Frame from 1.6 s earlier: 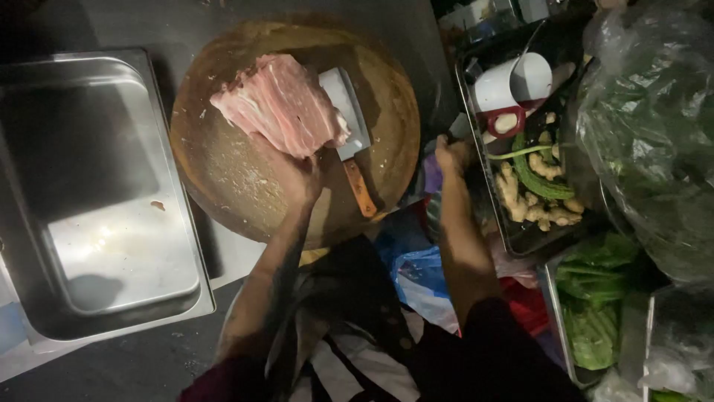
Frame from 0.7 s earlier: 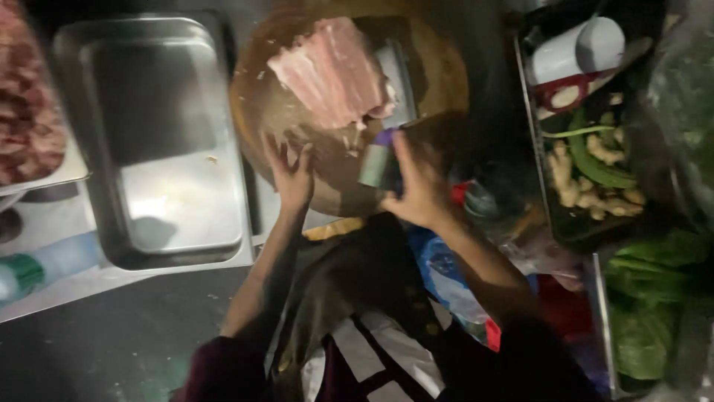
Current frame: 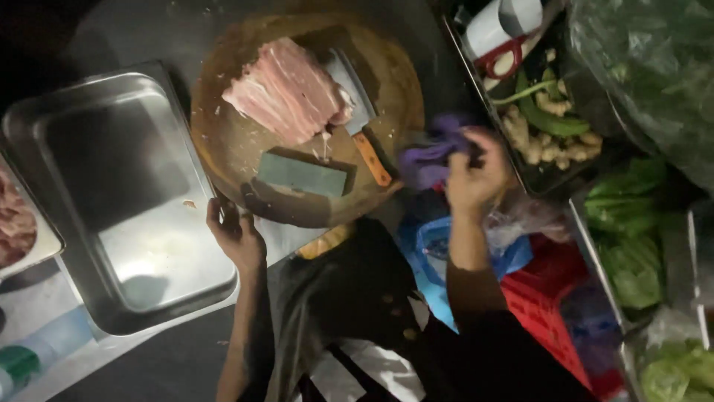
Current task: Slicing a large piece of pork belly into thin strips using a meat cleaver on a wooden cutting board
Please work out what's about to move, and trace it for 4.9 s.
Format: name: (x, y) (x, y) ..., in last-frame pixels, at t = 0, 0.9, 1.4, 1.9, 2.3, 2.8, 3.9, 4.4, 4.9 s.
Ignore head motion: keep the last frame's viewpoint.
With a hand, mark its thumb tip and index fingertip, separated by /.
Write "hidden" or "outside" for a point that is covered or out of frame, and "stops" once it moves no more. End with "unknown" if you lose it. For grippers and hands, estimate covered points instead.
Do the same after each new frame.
meat cleaver with wooden handle: (355, 103) (363, 123) (301, 229) (308, 229) (323, 242) (335, 235) (273, 205) (264, 196) (244, 184)
grey-green whetstone: (301, 175) (264, 174) (277, 211) stops
purple cloth: (435, 153) (430, 105) stops
left hand: (250, 212)/(215, 199) (318, 166)/(251, 162) (300, 259)/(255, 235) (300, 270)/(278, 241) (303, 288)/(275, 254) (315, 285)/(284, 247) (238, 235)/(212, 205) (249, 219)/(207, 179) (235, 211)/(186, 178)
right hand: (456, 148)/(458, 134) (385, 165)/(395, 139) (377, 225)/(373, 203) (380, 219)/(375, 196) (404, 224)/(393, 209) (415, 222)/(411, 199) (326, 218)/(328, 196) (332, 212)/(335, 189) (313, 205)/(314, 182)

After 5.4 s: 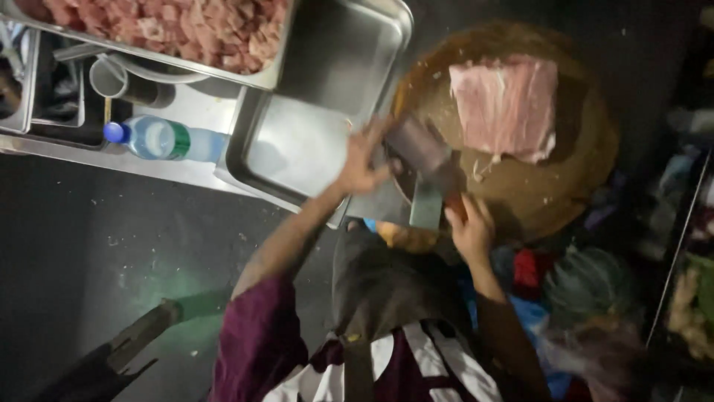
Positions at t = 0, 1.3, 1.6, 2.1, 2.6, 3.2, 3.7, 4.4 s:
meat cleaver with wooden handle: (424, 154) (437, 217) (448, 235) (442, 229) (446, 222) (436, 169) (426, 168) (427, 117)
left hand: (401, 170)/(394, 118) (411, 240)/(406, 180) (422, 263)/(422, 201) (409, 245)/(402, 192) (412, 251)/(412, 195) (418, 185)/(405, 136) (399, 189)/(388, 138) (396, 134)/(372, 94)
right hand: (446, 211)/(461, 191) (457, 261)/(470, 242) (474, 292)/(486, 272) (461, 276)/(473, 260) (456, 268)/(471, 252) (454, 217)/(467, 201) (444, 220)/(460, 204) (449, 171)/(461, 156)

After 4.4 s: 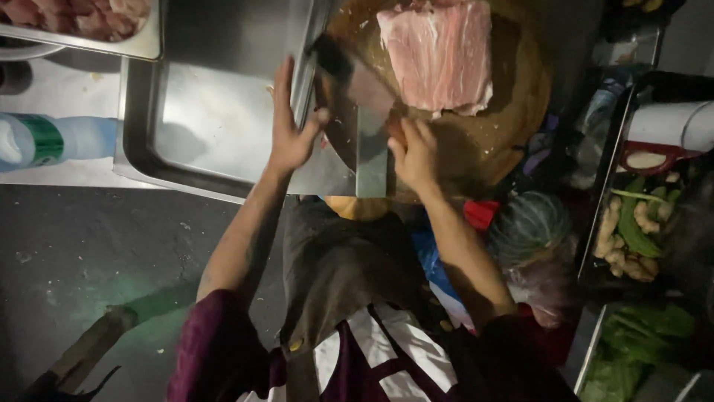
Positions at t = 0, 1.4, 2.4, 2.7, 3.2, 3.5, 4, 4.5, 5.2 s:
meat cleaver with wooden handle: (359, 83) (398, 187) (394, 174) (384, 112) (394, 150) (402, 188) (397, 180) (406, 202) (394, 192)
left hand: (325, 110)/(289, 63) (388, 210)/(384, 160) (391, 192)/(387, 145) (395, 132)/(381, 79) (401, 170)/(385, 117) (397, 215)/(390, 160) (388, 202)/(387, 151) (384, 230)/(374, 180) (323, 174)/(320, 146)
right hand: (392, 139)/(402, 120) (408, 240)/(422, 229) (406, 232)/(427, 206) (394, 176)/(415, 158) (409, 210)/(427, 190) (411, 248)/(426, 231) (410, 233)/(427, 214) (410, 219)/(432, 203) (423, 236)/(433, 221)

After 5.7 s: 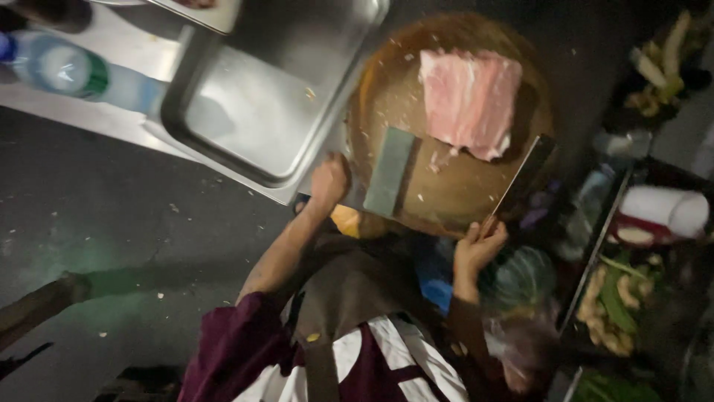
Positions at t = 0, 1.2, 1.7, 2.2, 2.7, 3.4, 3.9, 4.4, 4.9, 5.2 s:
large slab of pork: (470, 102) (470, 102) (470, 102) (470, 102) (483, 107) (464, 106) (463, 122) (464, 129) (459, 122) (467, 125)
meat cleaver with wooden handle: (521, 181) (491, 174) (491, 174) (491, 174) (505, 158) (467, 187) (529, 160) (461, 145) (450, 135) (449, 134)
grey-green whetstone: (389, 172) (323, 202) (330, 168) (334, 160) stops
left hand: (340, 168)/(340, 163) (269, 135)/(282, 104) (226, 111)/(245, 84) (388, 116)/(409, 101) (486, 110)/(484, 59) (498, 76)/(486, 67) (428, 113)/(411, 103) (435, 135)/(432, 125) (345, 108)/(342, 103) (445, 127)/(442, 101)
right hand: (475, 225)/(501, 222) (317, 230)/(334, 208) (321, 194)/(318, 181) (410, 223)/(414, 217) (469, 211)/(498, 196) (448, 243)/(446, 247) (487, 216)/(490, 210) (448, 198)/(455, 200) (426, 190)/(434, 194) (430, 189)/(440, 190)

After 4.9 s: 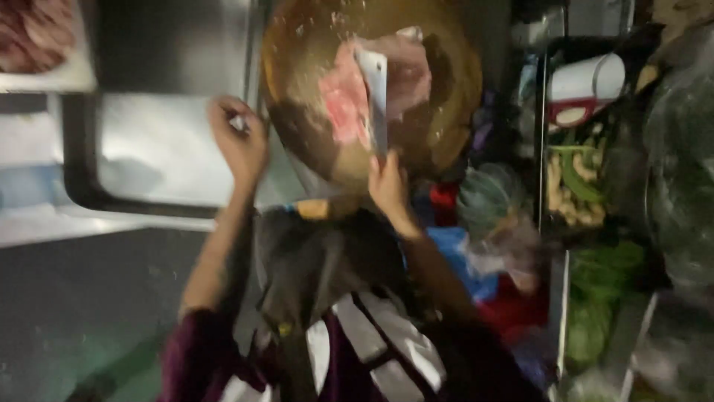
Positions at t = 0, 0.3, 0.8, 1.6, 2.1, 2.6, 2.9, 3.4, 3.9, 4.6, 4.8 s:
large slab of pork: (377, 87) (384, 87) (381, 90) (381, 82) (390, 114) (383, 109) (373, 95) (385, 91) (421, 65) stops
meat cleaver with wooden handle: (374, 103) (373, 101) (489, 52) (355, 72) (366, 112) (358, 119) (543, 69) (354, 104) (394, 79) (382, 109) (398, 134)
small cut strip of pork: hidden hidden hidden hidden hidden hidden hidden hidden (347, 108) (351, 113) (336, 119)
left hand: (257, 120)/(251, 115) (362, 99)/(349, 74) (349, 98)/(333, 88) (339, 104)/(328, 106) (333, 109)/(321, 112) (319, 107)/(308, 112) (313, 111)/(305, 110) (361, 123)/(324, 98) (336, 121)/(309, 99) (350, 128)/(344, 101) (330, 134)/(314, 125)
right hand: (373, 164)/(382, 164) (376, 162)/(387, 158) (425, 144)/(432, 142) (376, 142)/(381, 137) (370, 158)/(373, 149) (363, 164)/(372, 162) (388, 150)/(392, 136) (369, 155)/(376, 149) (404, 132)/(411, 128) (401, 159)/(409, 148) (412, 178)/(422, 170)

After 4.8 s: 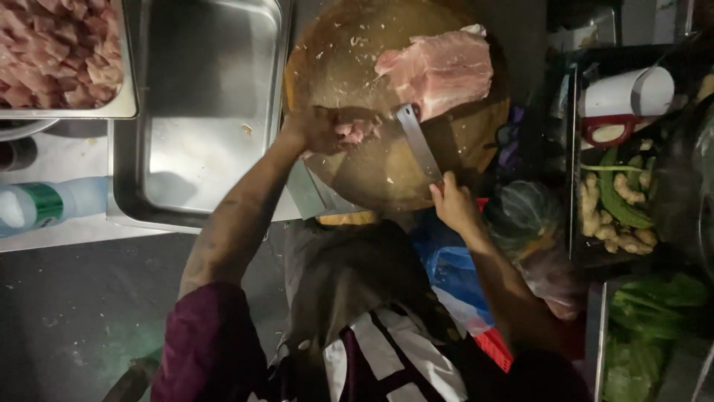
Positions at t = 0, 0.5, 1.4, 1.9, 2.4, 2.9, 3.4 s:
meat cleaver with wooden handle: (418, 143) (421, 142) (410, 143) (410, 132) (389, 102) (370, 117) (335, 119)
small cut strip of pork: (351, 130) (362, 127) (369, 142) (362, 150) (355, 151) (328, 149) (318, 164)
left hand: (345, 145)/(331, 136) (360, 125)/(362, 86) (355, 121)/(356, 107) (338, 147)/(330, 153) (320, 135)/(320, 137) (338, 157)/(330, 144) (331, 161)/(331, 155)
right hand: (431, 188)/(443, 179) (432, 188)/(445, 183) (420, 193)/(433, 185) (416, 192)/(427, 184) (381, 182)/(389, 167) (383, 169)/(394, 160) (356, 172)/(365, 165)

